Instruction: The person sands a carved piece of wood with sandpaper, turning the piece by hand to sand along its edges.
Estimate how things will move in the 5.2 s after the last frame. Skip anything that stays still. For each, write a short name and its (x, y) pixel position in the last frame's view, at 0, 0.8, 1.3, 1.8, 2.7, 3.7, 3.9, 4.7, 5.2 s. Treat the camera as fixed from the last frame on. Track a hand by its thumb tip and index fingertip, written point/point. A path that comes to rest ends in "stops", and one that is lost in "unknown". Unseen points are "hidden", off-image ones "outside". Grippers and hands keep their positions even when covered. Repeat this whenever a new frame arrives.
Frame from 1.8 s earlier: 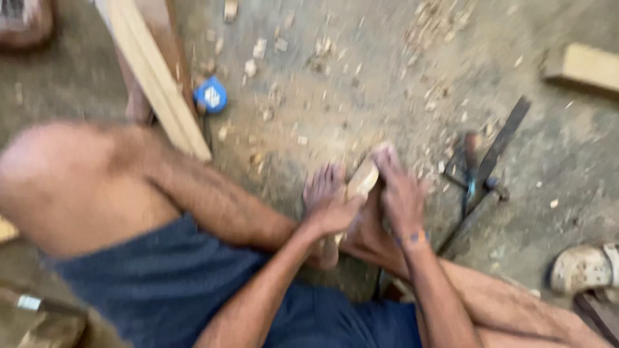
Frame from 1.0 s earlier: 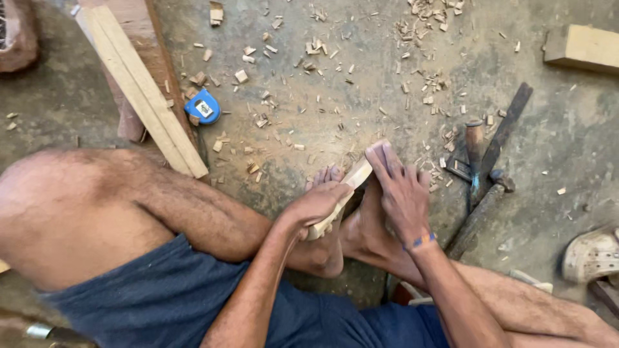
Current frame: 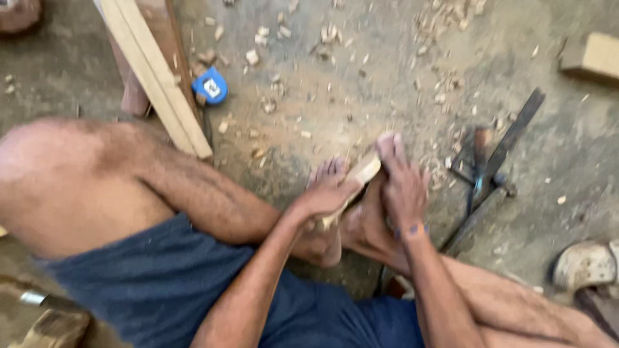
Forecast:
scalloped carved wood piece: (356, 179) (457, 248) (497, 272) (369, 211) (340, 205) (371, 192) (379, 183) stops
reddish-brown folded sandpaper: (387, 143) (526, 187) (548, 202) (461, 176) hidden hidden hidden hidden hidden
left hand: (356, 184)/(346, 170) (427, 285)/(424, 242) (443, 342)/(430, 266) (367, 243)/(359, 211) (338, 229)/(337, 220) (358, 185)/(347, 179) (367, 173)/(356, 167) (371, 170)/(359, 166) (375, 162)/(360, 158)
right hand: (394, 180)/(382, 145) (544, 216)/(520, 191) outside/(572, 207) (457, 191)/(466, 163) (366, 197)/(350, 169) (360, 195)/(367, 161) (375, 193)/(385, 163) (370, 201)/(382, 172) (353, 192)/(366, 154)

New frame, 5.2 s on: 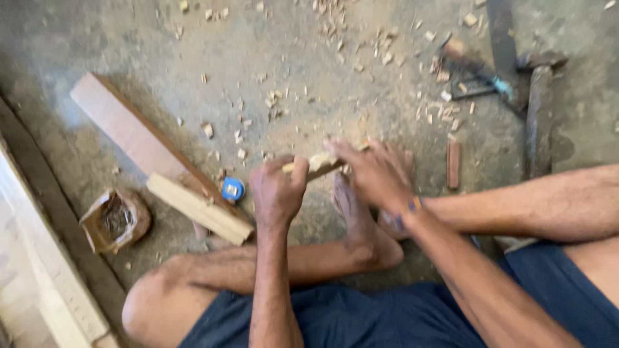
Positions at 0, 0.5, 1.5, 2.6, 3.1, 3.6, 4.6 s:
scalloped carved wood piece: (324, 162) (323, 166) (320, 166) (312, 161) (363, 153) (402, 146) (275, 191)
reddish-brown folded sandpaper: hidden hidden hidden hidden (375, 155) (383, 135) (399, 118)
left hand: (301, 154)/(300, 157) (302, 159)/(300, 163) (293, 155)/(292, 159) (279, 163)/(281, 167) (316, 211)/(318, 193) (353, 236)/(339, 190) (234, 185)/(250, 168)
right hand: (345, 176)/(327, 143) (342, 161)/(322, 141) (344, 178)/(332, 143) (373, 136)/(379, 98) (381, 134)/(361, 133) (452, 108)/(381, 119) (397, 118)/(391, 102)

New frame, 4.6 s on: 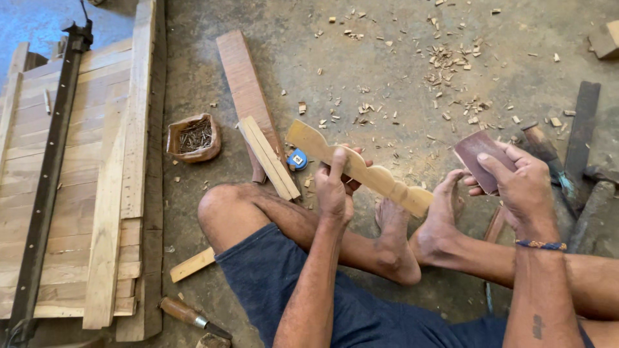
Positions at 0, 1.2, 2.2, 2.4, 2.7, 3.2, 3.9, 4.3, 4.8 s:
scalloped carved wood piece: (360, 171) (393, 181) (390, 184) (393, 182) (405, 182) (409, 179) (411, 183) (415, 183) (410, 178)
reddish-brown folded sandpaper: (481, 159) (459, 173) (456, 177) (446, 168) (406, 172) hidden hidden hidden hidden
left hand: (336, 151)/(346, 148) (359, 153)/(364, 155) (360, 153)/(366, 168) (365, 153)/(364, 163) (383, 162)/(378, 172) (398, 172)/(389, 177) (402, 171)/(393, 175) (397, 172)/(389, 177) (389, 162)/(380, 172)
right hand: (481, 157)/(477, 145) (457, 170)/(456, 160) (450, 182)/(469, 155) (446, 174)/(445, 160) (421, 194)/(404, 168) (427, 199)/(408, 174) (424, 199)/(406, 176) (421, 206)/(415, 176) (450, 202)/(431, 169)

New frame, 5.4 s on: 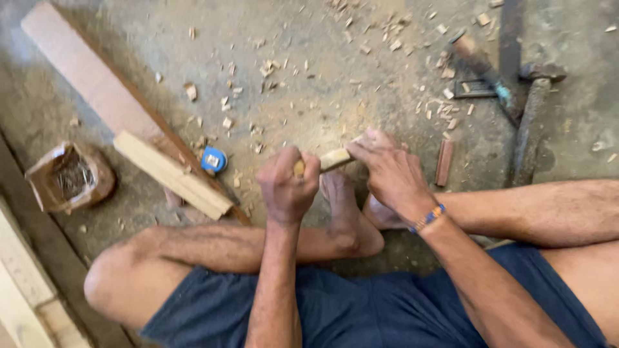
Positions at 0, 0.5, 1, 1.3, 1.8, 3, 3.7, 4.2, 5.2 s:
scalloped carved wood piece: (335, 160) (333, 164) (335, 163) (337, 163) (336, 159) (329, 159) (325, 159) (322, 160) (373, 162)
left hand: (302, 154)/(297, 167) (304, 149)/(298, 162) (306, 150)/(299, 165) (302, 153)/(297, 165) (304, 152)/(299, 166) (291, 147)/(289, 162) (285, 145)/(285, 152) (268, 155)/(269, 160) (360, 190)/(361, 156)
right hand: (375, 167)/(352, 146) (370, 170)/(348, 150) (374, 167)/(350, 148) (381, 170)/(352, 147) (374, 160)/(348, 143) (378, 176)/(350, 144) (366, 158)/(349, 131) (394, 142)/(386, 105) (387, 126)/(375, 131)

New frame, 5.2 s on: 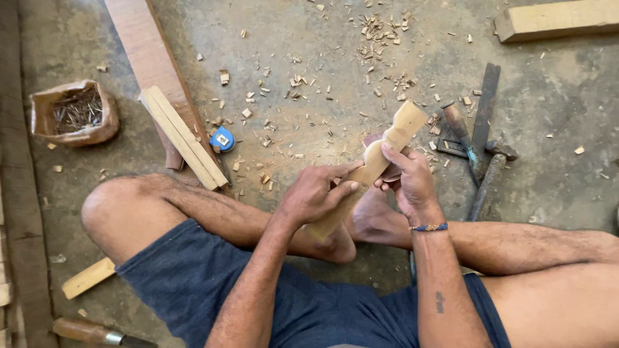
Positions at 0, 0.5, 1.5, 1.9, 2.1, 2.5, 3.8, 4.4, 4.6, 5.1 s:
scalloped carved wood piece: (368, 169) (380, 161) (281, 127) (269, 125) (296, 142) (336, 169) (357, 192) stops
reddish-brown folded sandpaper: (383, 160) (400, 157) (406, 138) (401, 139) (406, 142) (405, 142) (358, 153) (362, 164) (360, 154) (348, 171)
left hand: (355, 187)/(360, 162) (353, 197)/(350, 176) (279, 140)/(277, 123) (252, 133)/(261, 122) (275, 142)/(276, 123) (334, 144)/(343, 151) (364, 212)/(359, 202) stops
right hand: (387, 144)/(374, 148) (405, 134)/(387, 138) (409, 136)/(401, 130) (406, 136)/(397, 133) (409, 140)/(401, 136) (412, 138)/(407, 124) (354, 149)/(356, 149) (359, 165)/(364, 164) (358, 151)/(367, 164) (343, 176)/(342, 169)

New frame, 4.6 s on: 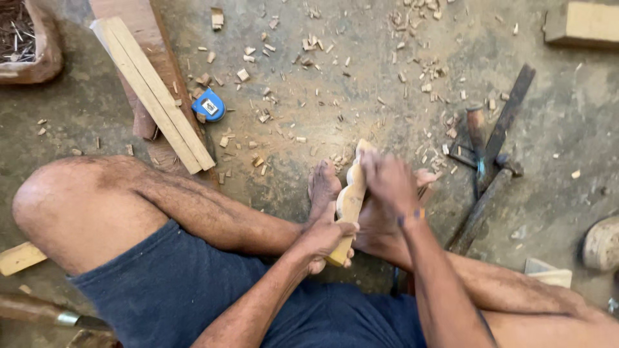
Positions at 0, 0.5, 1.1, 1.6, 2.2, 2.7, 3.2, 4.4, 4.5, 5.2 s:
scalloped carved wood piece: (352, 201) (350, 199) (348, 198) (352, 205) (348, 174) (347, 171) (344, 173) (346, 182) (352, 165) (357, 159)
reddish-brown folded sandpaper: (365, 157) (356, 187) (356, 178) (367, 185) (365, 190) (349, 186) (352, 153) (346, 198) (348, 174) (361, 164)
left hand: (357, 225)/(350, 210) (355, 228)/(347, 211) (356, 234)/(348, 207) (355, 244)/(349, 216) (331, 191)/(347, 199) (330, 188)/(345, 190) (327, 192)/(342, 199) (342, 203)/(327, 175) (324, 184)/(336, 192) (349, 193)/(347, 193)
right hand: (365, 155)/(369, 168) (351, 194)/(348, 181) (356, 183)/(354, 173) (365, 187)/(367, 178) (371, 199)/(367, 181) (348, 190)/(345, 175) (351, 169)/(350, 158) (343, 198)/(345, 184) (348, 181)/(352, 168) (354, 178)/(355, 166)

